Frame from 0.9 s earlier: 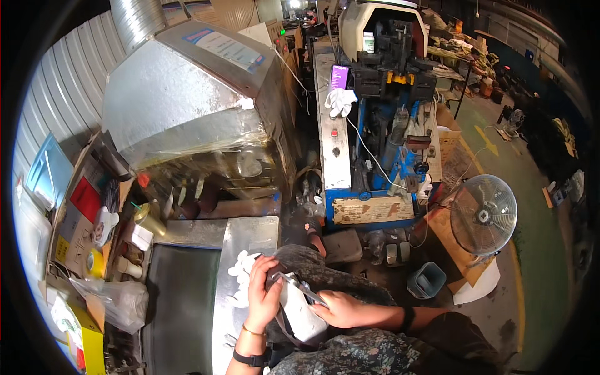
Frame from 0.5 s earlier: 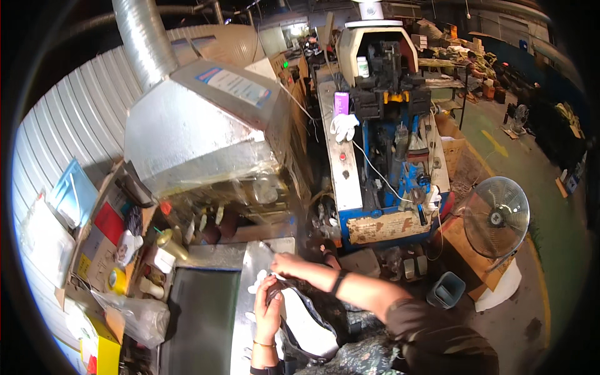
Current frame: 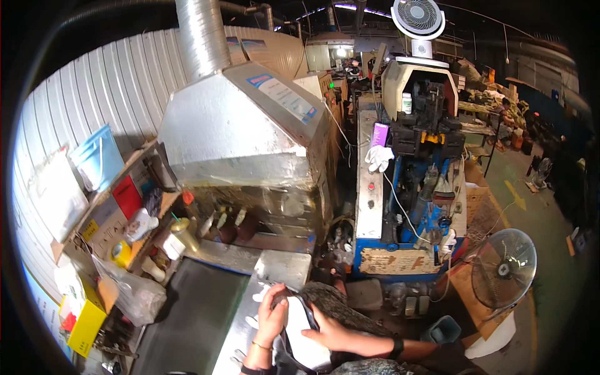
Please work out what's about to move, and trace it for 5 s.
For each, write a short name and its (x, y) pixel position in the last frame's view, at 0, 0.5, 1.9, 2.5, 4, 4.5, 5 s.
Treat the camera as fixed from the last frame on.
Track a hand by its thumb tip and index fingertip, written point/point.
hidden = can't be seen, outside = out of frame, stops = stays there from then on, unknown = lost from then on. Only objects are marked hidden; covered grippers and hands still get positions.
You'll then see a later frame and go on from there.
brown boot with white insole: (302, 335) (328, 336) (315, 342) (323, 338) (374, 345) (296, 244) (268, 234)
left hand: (285, 303)/(284, 289) (303, 308)/(296, 296) (286, 287)/(311, 288) (319, 298)/(323, 288) (311, 332)/(312, 323) (289, 351)/(290, 346) (190, 353)/(175, 366)
right hand: (305, 323)/(308, 303) (336, 305)/(325, 318) (329, 330)/(329, 310) (326, 288)/(311, 290) (396, 321)/(393, 314) (310, 247)/(316, 225) (313, 313)/(307, 312)

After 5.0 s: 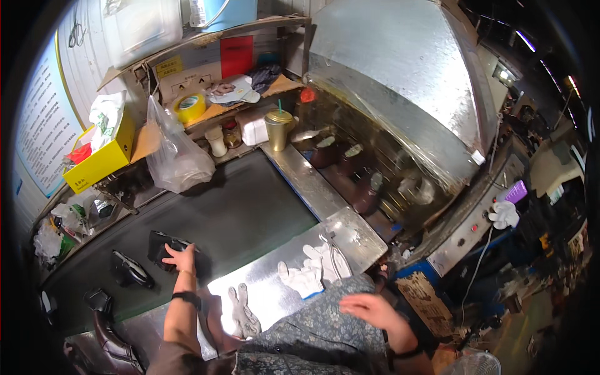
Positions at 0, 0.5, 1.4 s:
black boot with white insole: (174, 252) (265, 281) (348, 352)
left hand: (192, 244)/(166, 245) (244, 313)/(249, 265) (350, 351)/(354, 312)
right hand: (347, 311)/(342, 304) (369, 319)/(375, 298) (351, 341)/(361, 323)

